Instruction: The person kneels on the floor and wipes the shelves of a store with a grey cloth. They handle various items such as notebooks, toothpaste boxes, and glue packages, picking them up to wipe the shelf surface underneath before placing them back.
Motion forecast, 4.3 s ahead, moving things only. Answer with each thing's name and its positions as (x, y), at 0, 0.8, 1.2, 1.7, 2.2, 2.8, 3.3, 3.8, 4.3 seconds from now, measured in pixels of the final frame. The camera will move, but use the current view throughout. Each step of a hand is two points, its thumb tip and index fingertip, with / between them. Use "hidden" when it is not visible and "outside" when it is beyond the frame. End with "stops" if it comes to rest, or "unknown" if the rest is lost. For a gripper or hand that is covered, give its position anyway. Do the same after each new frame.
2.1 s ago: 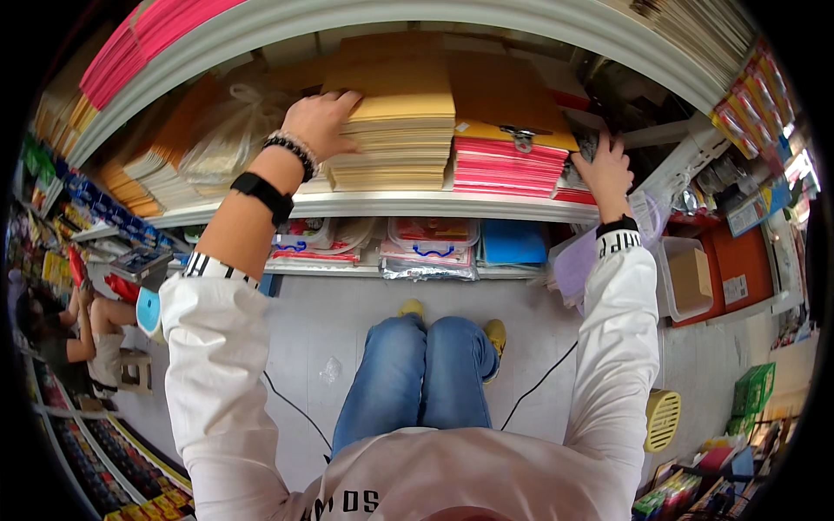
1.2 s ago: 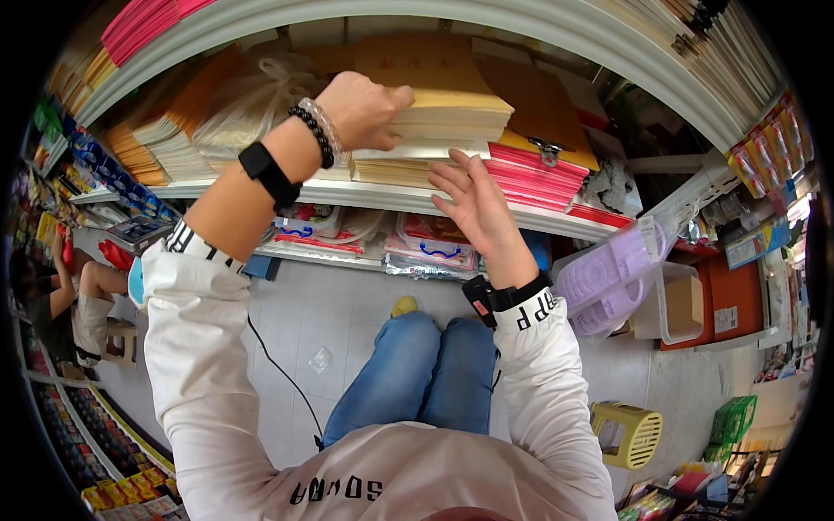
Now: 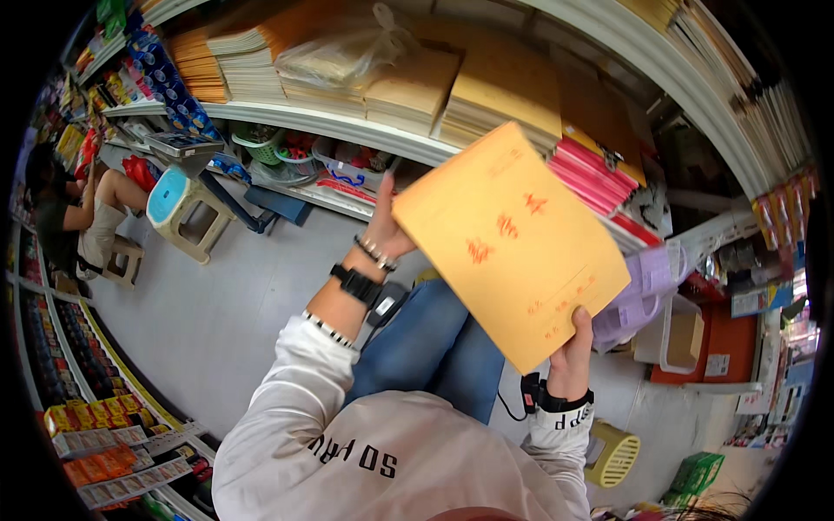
stack of tan exercise notebooks: (511, 241) (466, 351) (458, 384) (459, 375) (458, 381) (453, 374) (463, 353) (463, 362) (463, 362)
left hand: (380, 172)/(443, 181) (404, 371)/(413, 321) (400, 391)/(411, 332) (398, 377)/(409, 320) (389, 388)/(402, 337) (427, 329)/(435, 302) (404, 358)/(401, 378) (431, 374)/(439, 383) (439, 376)/(450, 379)
right hand: (580, 306)/(571, 277) (502, 401)/(507, 384) (504, 404)/(516, 382) (555, 436)/(549, 376) (510, 436)/(550, 390) (483, 409)/(503, 371) (498, 365)/(494, 349) (501, 367)/(508, 328) (498, 352)/(501, 332)

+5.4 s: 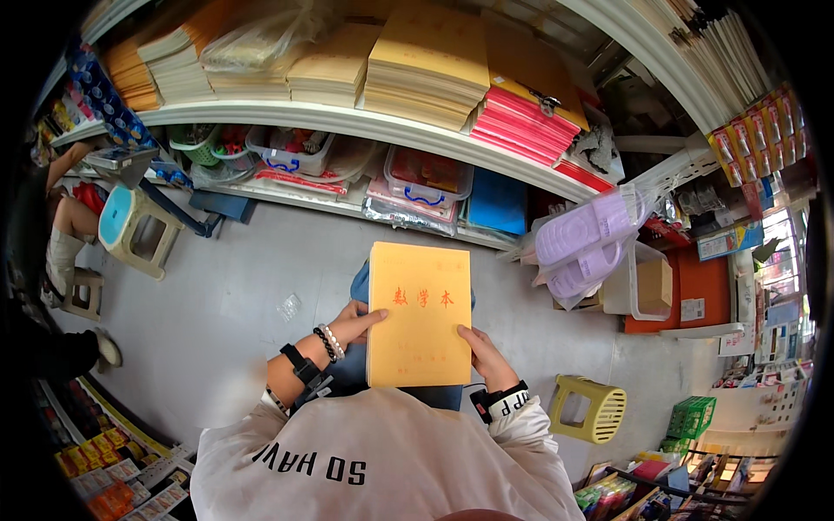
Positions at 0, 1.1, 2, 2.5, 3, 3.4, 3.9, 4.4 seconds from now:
stack of tan exercise notebooks: (420, 314) (443, 32) (436, 38) (449, 31) stops
grey cloth: (596, 147) (596, 147) (596, 147) (597, 146) (595, 208) (528, 311) (519, 318) (519, 327)
yellow clipboard: (534, 72) (534, 72) (534, 72) (534, 72) (534, 72) (534, 72) (567, 90) (558, 98)
left hand: (385, 310)/(371, 312) outside/(401, 9) (380, 6)/(381, 15) (428, 51)/(426, 21) (420, 60)/(421, 23) (521, 128)/(537, 97) (553, 127)/(560, 111) (524, 104)/(533, 128)
right hand: (462, 327)/(451, 328) (523, 39)/(505, 38) (489, 42)/(489, 49) (605, 153)/(614, 146) (609, 247)/(610, 243) (562, 318)/(561, 318) (548, 328)/(545, 329) (553, 335)/(551, 334)

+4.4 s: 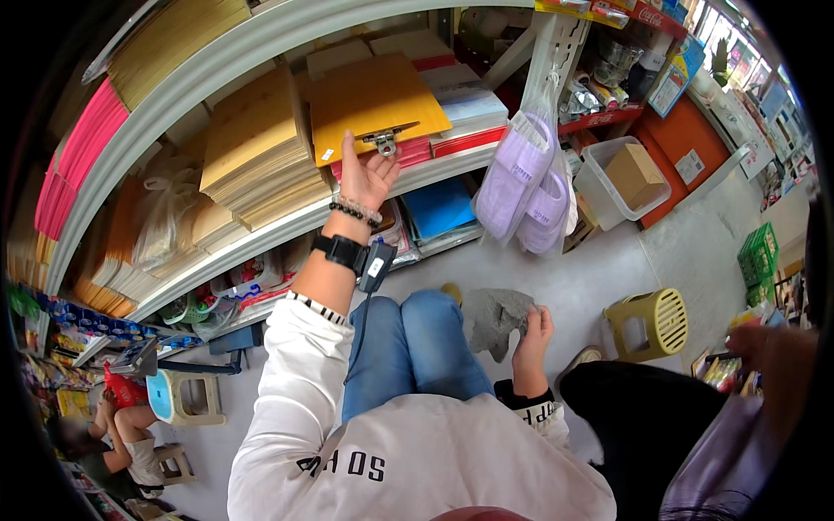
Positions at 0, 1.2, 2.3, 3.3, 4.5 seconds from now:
grey cloth: (495, 319) (473, 239) (560, 336) (527, 297) (152, 110)
yellow clipboard: (374, 107) (419, 298) (371, 104) stops
left hand: (354, 136)/(383, 144) (382, 352)/(382, 321) (362, 117)/(366, 117) (496, 316)/(520, 279) (160, 113)/(146, 100)
right hand: (531, 309)/(528, 308) (479, 269)/(476, 245) (578, 341)/(583, 331) (517, 309)/(521, 291) (670, 374)/(670, 369)

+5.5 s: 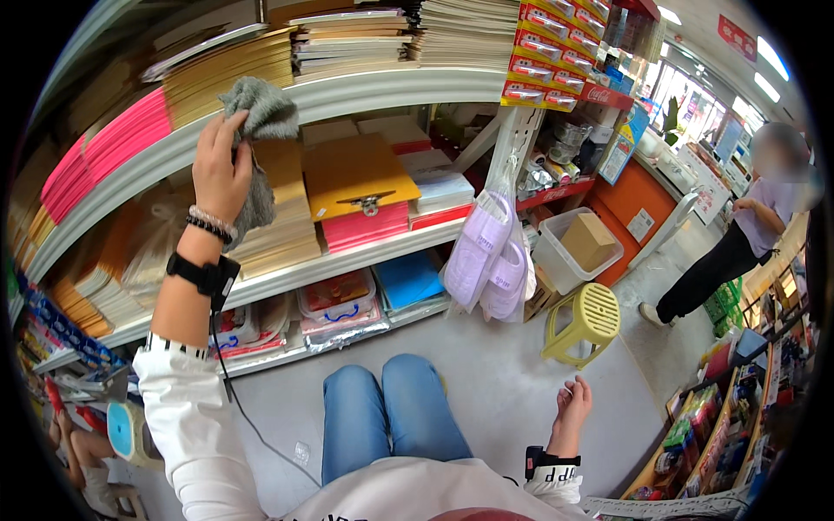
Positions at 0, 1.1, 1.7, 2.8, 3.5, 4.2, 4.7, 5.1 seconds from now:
grey cloth: (258, 130) (331, 134) (410, 85) outside (543, 79) (565, 154) (576, 178) (591, 193)
left hand: (240, 141)/(244, 112) (316, 126)/(315, 110) (376, 56)/(366, 46) outside unknown
right hand: (576, 383)/(576, 376) (738, 250)/(750, 264) (782, 259)/(783, 264) (566, 144)/(556, 141) (564, 73)/(556, 70) (584, 138)/(576, 140) (591, 161)/(582, 165) (613, 176)/(601, 183)

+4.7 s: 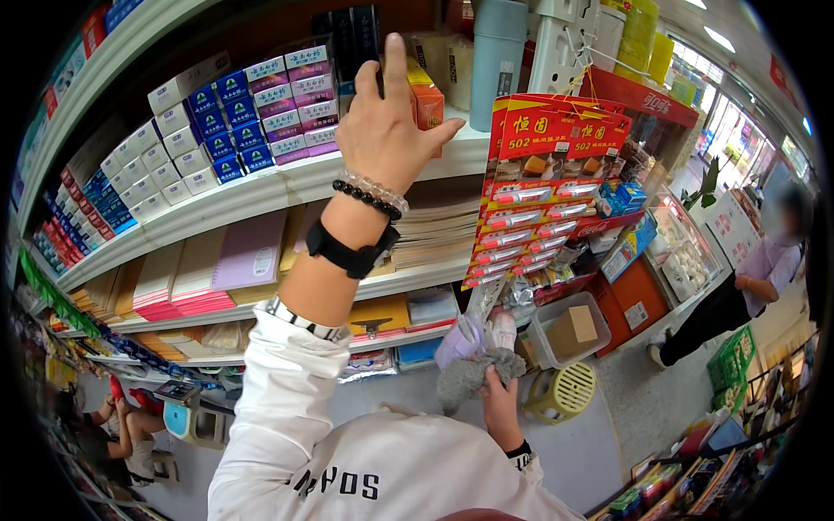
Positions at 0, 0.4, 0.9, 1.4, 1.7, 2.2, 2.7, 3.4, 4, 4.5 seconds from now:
grey cloth: (477, 375) (488, 383) (484, 390) (488, 376) (449, 342) (480, 344) (447, 377) (434, 380) (478, 336) (487, 332)
pair of yellow and orange incense boxes: (420, 89) (405, 91) (385, 117) (317, 313) (350, 377) (314, 362) (314, 288) (351, 236) stops
green, white and blue toothpaste boxes: (347, 99) (347, 99) (347, 99) (347, 99) (347, 99) (347, 99) (347, 99) (347, 99) (353, 111) (378, 107)
left hand: (450, 121)/(390, 40) (434, 132)/(350, 82) (406, 160)/(306, 111) (226, 416)/(142, 343) (274, 428)/(242, 364) (231, 412)/(187, 357) (261, 347)/(260, 347) (325, 283)/(333, 253) (386, 158)/(373, 113) (417, 138)/(388, 109)
right hand: (489, 369)/(495, 358) (508, 376)/(508, 368) (504, 380)/(505, 370) (503, 384)/(516, 358) (424, 378)/(424, 340) (470, 359)/(482, 339) (451, 381)/(463, 366) (434, 383)/(441, 376) (477, 344)/(483, 333) (487, 341)/(493, 325)

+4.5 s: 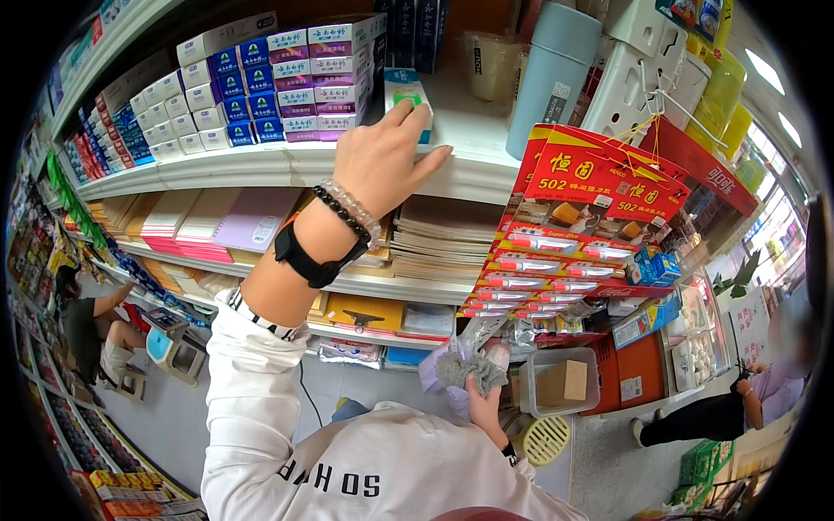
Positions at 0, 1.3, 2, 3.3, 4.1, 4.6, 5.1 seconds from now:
grey cloth: (470, 367) (488, 319) (430, 89) (436, 300) (441, 339) (437, 346) (440, 356)
green, white and blue toothpaste boxes: (408, 104) (353, 369) (223, 306) (346, 173) (404, 100) (394, 103) (410, 111)
left hand: (445, 149)/(421, 108) (321, 407)/(315, 391) (173, 342)/(160, 317) (266, 243)/(240, 211) (420, 128)/(419, 122) (420, 137)/(422, 117) (337, 257)/(301, 215)
right hand: (467, 377)/(480, 362) (422, 356)/(426, 313) (415, 52)/(429, 26) (455, 334)/(420, 290) (449, 357)/(437, 335) (442, 362)/(434, 341) (443, 374)/(436, 353)

